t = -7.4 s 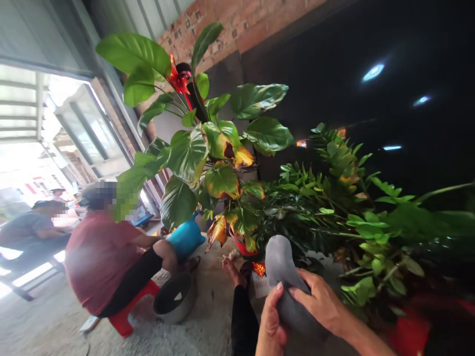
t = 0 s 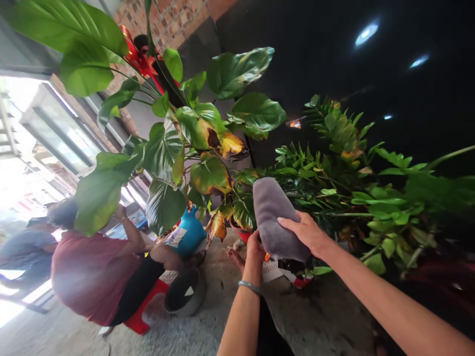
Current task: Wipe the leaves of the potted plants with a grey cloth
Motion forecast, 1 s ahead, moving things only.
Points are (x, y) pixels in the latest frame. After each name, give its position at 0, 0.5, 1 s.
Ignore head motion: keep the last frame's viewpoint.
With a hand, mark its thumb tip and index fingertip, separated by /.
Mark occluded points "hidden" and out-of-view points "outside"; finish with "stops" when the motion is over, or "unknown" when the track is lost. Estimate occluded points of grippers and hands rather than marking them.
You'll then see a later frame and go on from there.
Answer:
grey cloth: (278, 220) (282, 222) (309, 222)
right hand: (280, 227)/(277, 228) (286, 227)/(282, 227) (306, 224)/(306, 227)

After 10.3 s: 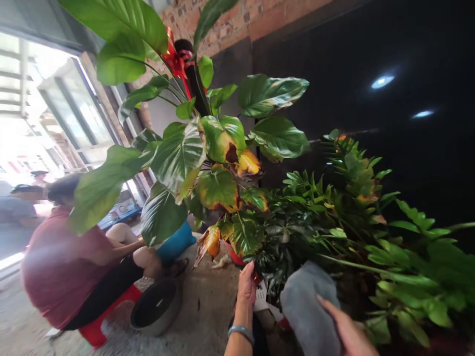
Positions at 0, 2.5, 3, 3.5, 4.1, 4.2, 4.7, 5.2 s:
grey cloth: (310, 309) (266, 293) (267, 289) (279, 298) (311, 290) (330, 303) (319, 300) (316, 301)
right hand: (316, 286)/(318, 292) (264, 273)/(259, 271) (266, 273)/(260, 271) (274, 279)/(273, 284) (310, 272)/(306, 273) (331, 280)/(330, 278) (322, 277)/(321, 281) (320, 282)/(324, 286)

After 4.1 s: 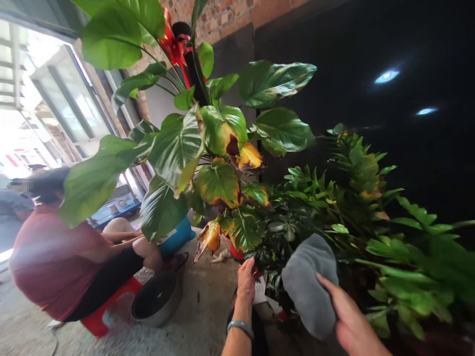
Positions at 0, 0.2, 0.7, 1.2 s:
grey cloth: (312, 285) (331, 297) (321, 295) (317, 295)
right hand: (312, 267)/(307, 268) (332, 275)/(331, 273) (324, 272)/(323, 276) (322, 277)/(325, 281)

